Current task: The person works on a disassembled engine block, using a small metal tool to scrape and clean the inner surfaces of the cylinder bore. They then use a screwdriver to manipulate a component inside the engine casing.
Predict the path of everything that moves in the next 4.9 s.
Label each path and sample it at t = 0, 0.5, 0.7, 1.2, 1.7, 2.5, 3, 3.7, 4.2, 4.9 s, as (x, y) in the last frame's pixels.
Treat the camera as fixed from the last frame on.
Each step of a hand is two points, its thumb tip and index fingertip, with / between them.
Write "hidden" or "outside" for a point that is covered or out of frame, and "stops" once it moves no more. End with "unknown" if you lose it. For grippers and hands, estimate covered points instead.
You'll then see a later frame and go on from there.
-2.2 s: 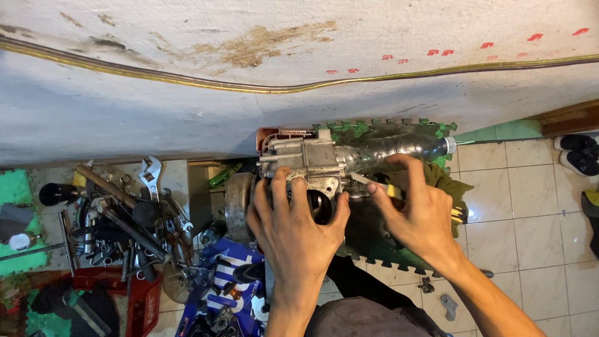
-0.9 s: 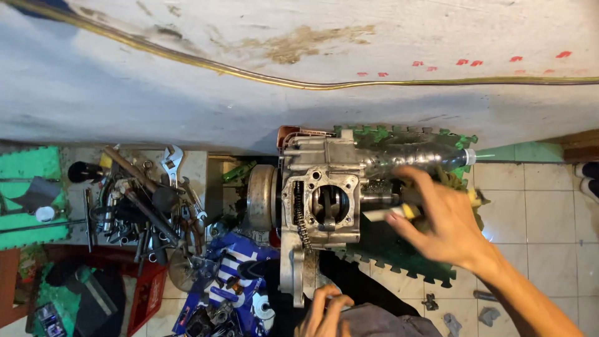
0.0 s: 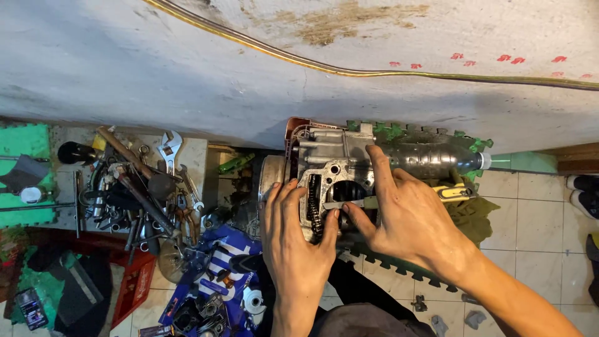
right hand: (350, 206)/(379, 136) (351, 210)/(374, 137) (347, 205)/(372, 135) (346, 208)/(365, 137) (369, 209)/(385, 184) (388, 209)/(343, 196) (385, 219)/(343, 200) (390, 224)/(346, 205) (392, 224)/(340, 203) (390, 223)/(341, 200)

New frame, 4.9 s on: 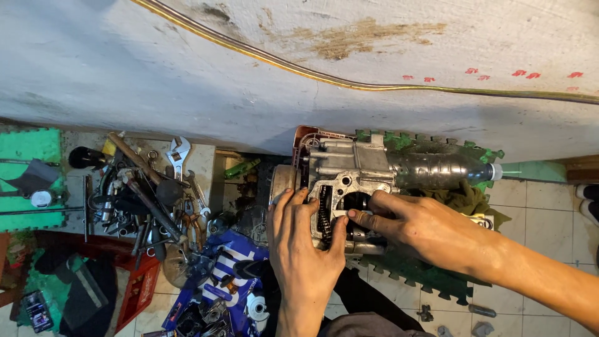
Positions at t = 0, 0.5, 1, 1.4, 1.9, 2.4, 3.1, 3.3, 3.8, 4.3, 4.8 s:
left hand: (343, 220)/(316, 205) (342, 218)/(317, 205) (343, 216)/(317, 206) (340, 217)/(318, 205) (342, 214)/(318, 204) (342, 209)/(318, 203) (331, 206)/(338, 188) (330, 197)/(329, 188) (265, 208)/(239, 183) (343, 214)/(318, 176) (343, 215)/(318, 179)
right hand: (399, 235)/(350, 210) (394, 234)/(350, 208) (395, 237)/(349, 205) (399, 239)/(346, 205) (394, 239)/(348, 201) (386, 236)/(350, 202) (389, 236)/(353, 203) (407, 243)/(362, 205) (404, 235)/(365, 200) (398, 236)/(349, 204) (394, 240)/(352, 207)

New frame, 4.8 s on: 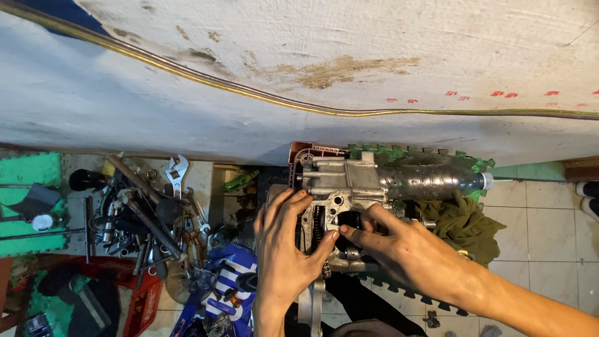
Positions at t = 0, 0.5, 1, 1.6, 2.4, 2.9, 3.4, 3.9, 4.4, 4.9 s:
right hand: (385, 257)/(342, 225) (383, 263)/(341, 224) (377, 257)/(347, 218) (371, 255)/(343, 231) (374, 253)/(340, 223) (368, 252)/(342, 228) (381, 256)/(339, 222) (369, 250)/(341, 224) stops

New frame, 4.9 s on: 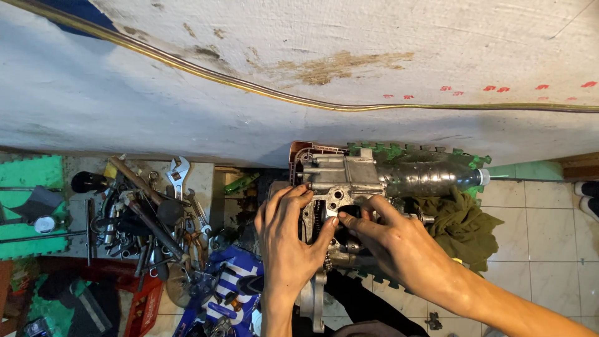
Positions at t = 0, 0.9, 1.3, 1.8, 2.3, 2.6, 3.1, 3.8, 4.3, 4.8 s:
yellow and black utility knife: (397, 241) (398, 243) (392, 246) (419, 245) (449, 244) (459, 248) (430, 275) (411, 230) (405, 233) (403, 245)
left hand: (333, 222)/(308, 195) (333, 220)/(308, 198) (333, 217)/(307, 199) (330, 218)/(322, 201) (337, 200)/(335, 191) (182, 217)/(180, 228) (295, 254)/(275, 239) (347, 220)/(320, 191) (339, 223)/(322, 196) (339, 221)/(321, 196)
right hand: (371, 243)/(343, 218) (361, 238)/(345, 216) (357, 233)/(347, 214) (391, 244)/(373, 216) (421, 237)/(413, 217) (427, 237)/(419, 217) (398, 267)/(387, 247) (386, 236)/(355, 213) (378, 245)/(345, 215) (382, 252)/(344, 213)

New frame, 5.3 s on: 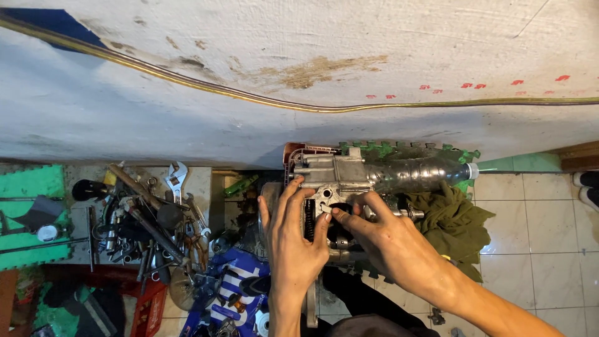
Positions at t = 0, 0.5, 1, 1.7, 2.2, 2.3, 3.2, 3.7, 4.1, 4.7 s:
yellow and black utility knife: (387, 236) (388, 243) (387, 242) (388, 245) (383, 249) (383, 245) (381, 248) (382, 246) (436, 238) (434, 296)
left hand: (327, 218)/(312, 194) (330, 219)/(313, 194) (330, 218)/(313, 195) (333, 214)/(312, 194) (328, 218)/(313, 194) (325, 217)/(313, 194) (329, 210)/(313, 194) (337, 206)/(312, 193) (341, 219)/(330, 198) (374, 285)/(347, 268)
right hand: (362, 240)/(335, 209) (365, 243)/(337, 210) (363, 241)/(341, 208) (360, 237)/(342, 207) (358, 240)/(342, 213) (355, 240)/(338, 211) (357, 237)/(341, 208) (359, 234)/(350, 213) (416, 219)/(411, 198) (425, 256)/(406, 240)

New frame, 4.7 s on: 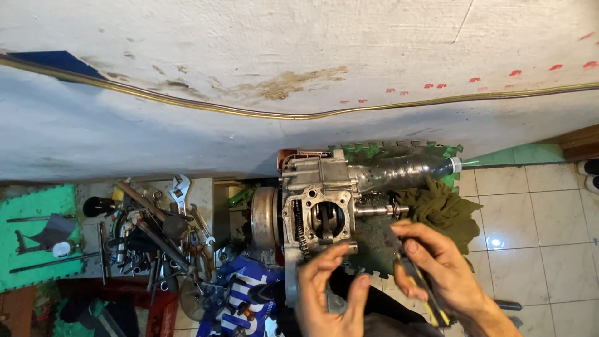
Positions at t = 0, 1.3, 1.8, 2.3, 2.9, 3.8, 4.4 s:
yellow and black utility knife: (420, 283) (462, 316) (455, 252) (397, 190) (387, 179) (390, 180) (400, 199)
left hand: (363, 275)/(336, 260) (420, 288)/(412, 283) (360, 284)/(360, 291) (344, 219)/(282, 195) (339, 202)/(280, 188) (340, 204)/(289, 192) (333, 206)/(307, 195)
right hand: (410, 245)/(392, 232) (449, 288)/(434, 288) (435, 247)/(428, 246) (354, 205)/(353, 164) (349, 201)/(340, 169) (350, 202)/(347, 177) (375, 184)/(375, 182)

